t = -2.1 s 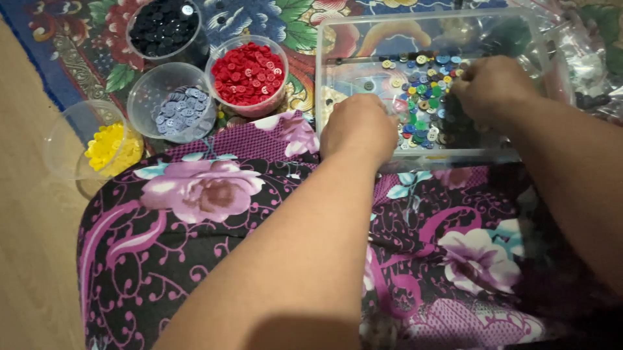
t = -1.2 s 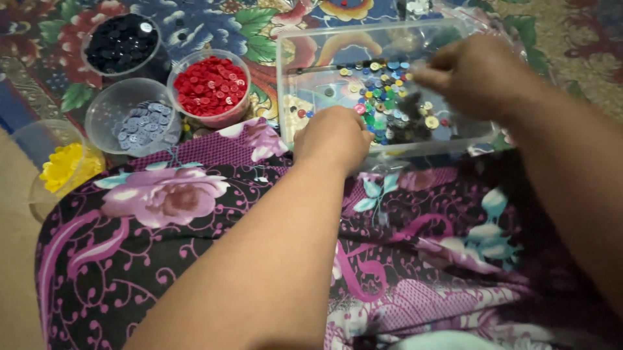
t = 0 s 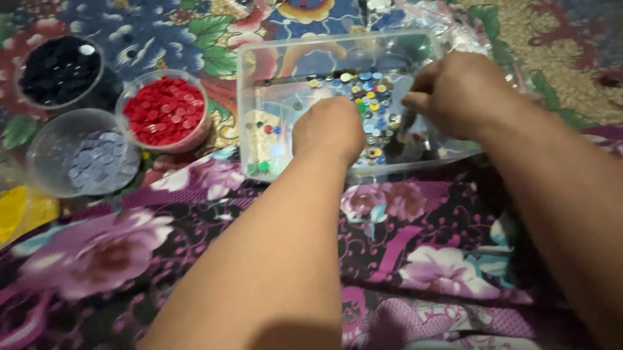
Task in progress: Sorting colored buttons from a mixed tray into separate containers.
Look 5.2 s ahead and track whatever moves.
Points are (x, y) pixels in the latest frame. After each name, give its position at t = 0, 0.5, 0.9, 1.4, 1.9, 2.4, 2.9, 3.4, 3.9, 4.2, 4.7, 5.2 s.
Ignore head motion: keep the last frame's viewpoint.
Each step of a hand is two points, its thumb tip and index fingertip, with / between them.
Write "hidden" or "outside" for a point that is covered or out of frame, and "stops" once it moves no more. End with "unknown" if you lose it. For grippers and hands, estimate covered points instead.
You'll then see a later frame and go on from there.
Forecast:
small clear zip bag of buttons: hidden hidden hidden hidden hidden hidden hidden hidden hidden (352, 103) (341, 99) (347, 115)
left hand: (341, 134)/(345, 131) (341, 129)/(342, 132) (334, 143)/(338, 142) (366, 95)/(362, 94) (369, 100)/(362, 102) (351, 93)/(355, 92) (341, 93)/(341, 96) (373, 77)/(375, 84) (352, 92)/(353, 98) (358, 123)/(359, 102) (340, 110)/(340, 100) (345, 128)/(347, 114)
right hand: (411, 100)/(419, 95) (394, 105)/(399, 100) (397, 109)/(398, 100) (380, 121)/(375, 118) (375, 113)/(370, 113) (412, 107)/(396, 105) (401, 110)/(389, 105) (394, 106)/(382, 98) (382, 112)/(370, 110) (371, 109)/(367, 109) (394, 108)/(389, 100) (374, 92)/(386, 89)

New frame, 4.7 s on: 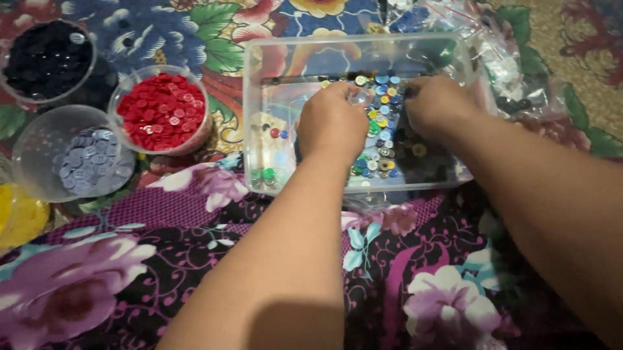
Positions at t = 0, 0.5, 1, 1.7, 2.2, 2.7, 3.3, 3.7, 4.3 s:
small clear zip bag of buttons: (358, 97) (364, 114) (363, 115) (357, 117) (358, 128) (353, 132) (355, 129) (347, 130) (357, 129)
left hand: (357, 110)/(357, 97) (361, 128)/(364, 112) (358, 129)/(363, 115) (355, 130)/(353, 119) (354, 139)/(356, 130) (360, 141)/(349, 133) (350, 140)/(346, 130) (342, 135)/(346, 130) (355, 142)/(348, 124)
right hand: (415, 106)/(410, 97) (394, 87)/(407, 84) (392, 90)/(396, 83) (373, 85)/(381, 100) (372, 114)/(368, 114) (427, 119)/(432, 104) (387, 95)/(387, 100) (355, 135)/(357, 139) (406, 108)/(407, 102)

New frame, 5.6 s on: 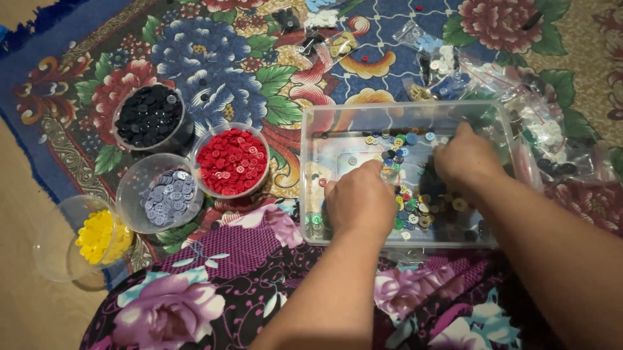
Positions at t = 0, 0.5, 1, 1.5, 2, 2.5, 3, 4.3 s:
small clear zip bag of buttons: (388, 175) (394, 173) (403, 180) (383, 173) (376, 171) (389, 166) (386, 162) (370, 161)
left hand: (381, 186)/(378, 170) (396, 188)/(386, 175) (399, 194)/(391, 176) (373, 184)/(372, 171) (374, 180)/(373, 166) (387, 178)/(380, 160) (387, 175)/(376, 157) (370, 171)/(372, 160)
right hand: (442, 150)/(457, 142) (464, 144)/(469, 136) (467, 136)/(479, 131) (375, 156)/(380, 158) (376, 174)/(380, 175) (423, 136)/(429, 135) (426, 122)/(427, 126) (372, 149)/(385, 166)

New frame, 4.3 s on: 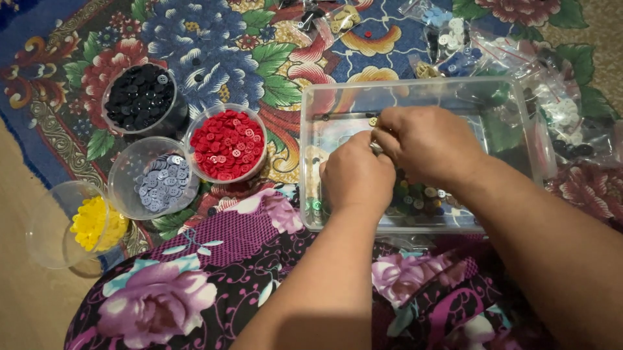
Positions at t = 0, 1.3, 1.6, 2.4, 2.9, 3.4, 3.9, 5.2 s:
small clear zip bag of buttons: (376, 147) (392, 145) (386, 139) (379, 146) (377, 138) (381, 140) (375, 142) (380, 145)
left hand: (376, 156)/(378, 145) (394, 155)/(383, 140) (386, 151)/(376, 138) (375, 155)/(376, 138) (383, 141)/(372, 143) (392, 150)/(382, 142) (374, 153)/(368, 145) (380, 155)/(370, 142)
right hand: (378, 134)/(391, 151) (408, 121)/(411, 122) (415, 103)/(412, 110) (384, 145)/(387, 152) (407, 123)/(414, 114) (399, 121)/(405, 116) (381, 122)/(379, 129) (413, 122)/(417, 119)

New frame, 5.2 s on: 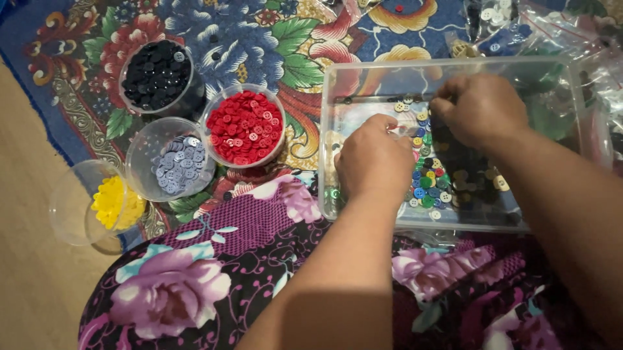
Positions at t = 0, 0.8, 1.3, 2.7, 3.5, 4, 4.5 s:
small clear zip bag of buttons: (404, 130) (403, 128) (400, 127) (400, 161) (384, 147) (383, 160) (392, 138)
left hand: (404, 141)/(393, 127) (405, 140)/(392, 125) (402, 134)/(391, 123) (406, 172)/(401, 171) (366, 142)/(369, 122) (371, 120)/(379, 122) (399, 163)/(399, 143)
right hand: (441, 106)/(445, 103) (431, 101)/(432, 91) (427, 108)/(437, 119) (473, 136)/(472, 123) (459, 136)/(469, 129) (495, 99)/(489, 100) (464, 123)/(458, 117)

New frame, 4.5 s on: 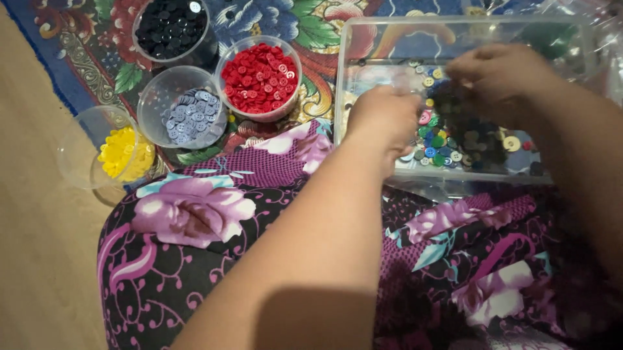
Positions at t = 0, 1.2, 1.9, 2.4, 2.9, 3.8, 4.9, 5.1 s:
small clear zip bag of buttons: (407, 89) (410, 96) (414, 99) (429, 109) (440, 123) (472, 84) (433, 92) (430, 93)
left hand: (414, 110)/(411, 98) (405, 118)/(410, 99) (410, 124)/(413, 108) (425, 139)/(426, 90) (424, 138)/(431, 125) (486, 106)/(464, 82) (437, 103)/(440, 96) (438, 109)/(433, 100)
right hand: (468, 90)/(462, 85) (420, 101)/(424, 100) (437, 113)/(422, 103) (435, 130)/(432, 135) (473, 116)/(471, 111) (514, 51)/(513, 54) (476, 133)/(471, 124) (471, 134)/(466, 122)

